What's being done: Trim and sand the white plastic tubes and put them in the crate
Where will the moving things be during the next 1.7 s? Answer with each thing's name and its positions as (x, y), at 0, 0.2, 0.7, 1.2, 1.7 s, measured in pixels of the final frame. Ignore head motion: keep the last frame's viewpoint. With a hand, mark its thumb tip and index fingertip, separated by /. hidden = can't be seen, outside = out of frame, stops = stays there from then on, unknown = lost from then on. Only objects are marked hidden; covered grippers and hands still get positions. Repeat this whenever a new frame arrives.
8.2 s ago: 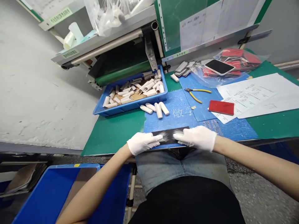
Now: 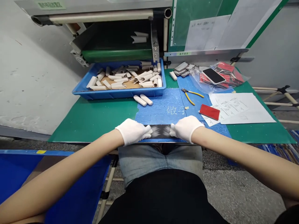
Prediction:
left hand: (150, 136)/(147, 133) (148, 137)/(145, 131) (149, 137)/(145, 131) (151, 136)/(151, 127) (151, 136)/(152, 128)

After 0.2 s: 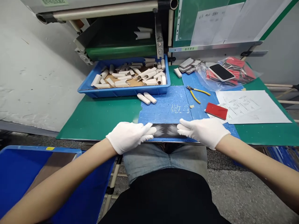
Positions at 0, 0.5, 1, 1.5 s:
white plastic tube: (182, 128) (182, 132) (178, 131) (174, 132)
left hand: (151, 136)/(148, 129) (152, 136)/(148, 129) (155, 134)/(154, 125) (154, 134)/(155, 126)
right hand: (180, 131)/(185, 127) (179, 134)/(183, 129) (175, 135)/(175, 127) (174, 135)/(176, 130)

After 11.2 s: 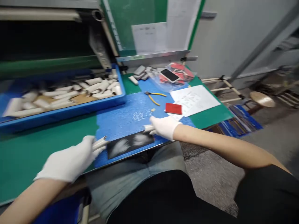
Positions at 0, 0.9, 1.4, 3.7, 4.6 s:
white plastic tube: (99, 144) (107, 148) (111, 144) (117, 145) (109, 155)
white plastic tube: (149, 128) (138, 133) (142, 133) (143, 139) (146, 142)
left hand: (97, 150)/(90, 147) (110, 151)/(110, 149) (114, 148)/(115, 142) (120, 148)/(121, 141) (114, 155)/(116, 146)
right hand: (151, 133)/(153, 124) (139, 138)/(141, 133) (141, 139)/(144, 134) (139, 140)/(143, 133) (141, 143)/(140, 136)

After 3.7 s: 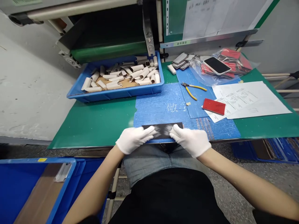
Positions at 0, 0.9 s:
white plastic tube: (149, 131) (143, 138)
left hand: (153, 134)/(153, 128) (147, 139)/(149, 132)

